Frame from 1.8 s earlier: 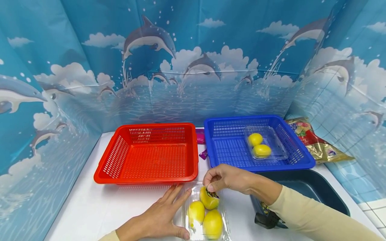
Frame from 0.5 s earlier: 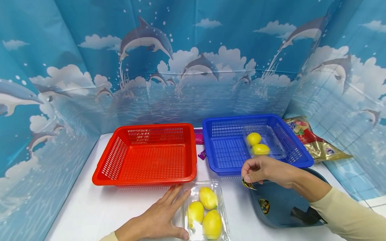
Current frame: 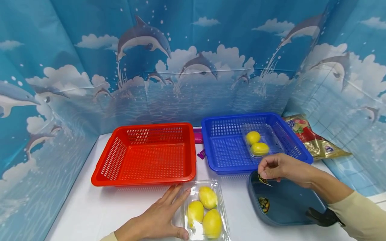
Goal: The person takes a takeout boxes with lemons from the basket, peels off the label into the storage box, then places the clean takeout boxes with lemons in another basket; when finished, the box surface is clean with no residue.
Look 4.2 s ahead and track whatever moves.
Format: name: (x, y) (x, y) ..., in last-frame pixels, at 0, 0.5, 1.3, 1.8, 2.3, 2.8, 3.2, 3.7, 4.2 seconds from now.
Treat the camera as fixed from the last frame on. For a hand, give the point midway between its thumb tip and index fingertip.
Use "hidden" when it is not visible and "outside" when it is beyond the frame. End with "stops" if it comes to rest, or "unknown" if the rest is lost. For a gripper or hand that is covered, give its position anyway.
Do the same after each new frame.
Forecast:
dark and gold fruit label: (264, 181) (271, 187) (284, 203) (288, 203) (283, 199) stops
right hand: (267, 175) (273, 182) (283, 197) (288, 200) (286, 196) (285, 194) (285, 195) (281, 193) (280, 190)

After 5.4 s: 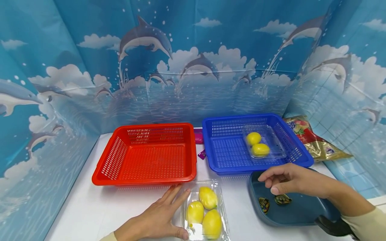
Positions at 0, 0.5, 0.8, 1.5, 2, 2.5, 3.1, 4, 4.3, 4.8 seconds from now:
right hand: (273, 183) (263, 183) (258, 183) (246, 186) (234, 201) (226, 206) (221, 207) (222, 205) stops

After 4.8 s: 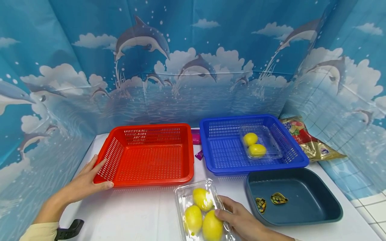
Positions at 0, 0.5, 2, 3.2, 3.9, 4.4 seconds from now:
clear takeout box with three lemons: (203, 214) (203, 211) (234, 136) (230, 127) (224, 139) (225, 142)
right hand: (220, 204) (221, 200) (252, 131) (244, 123) (239, 134) (239, 136)

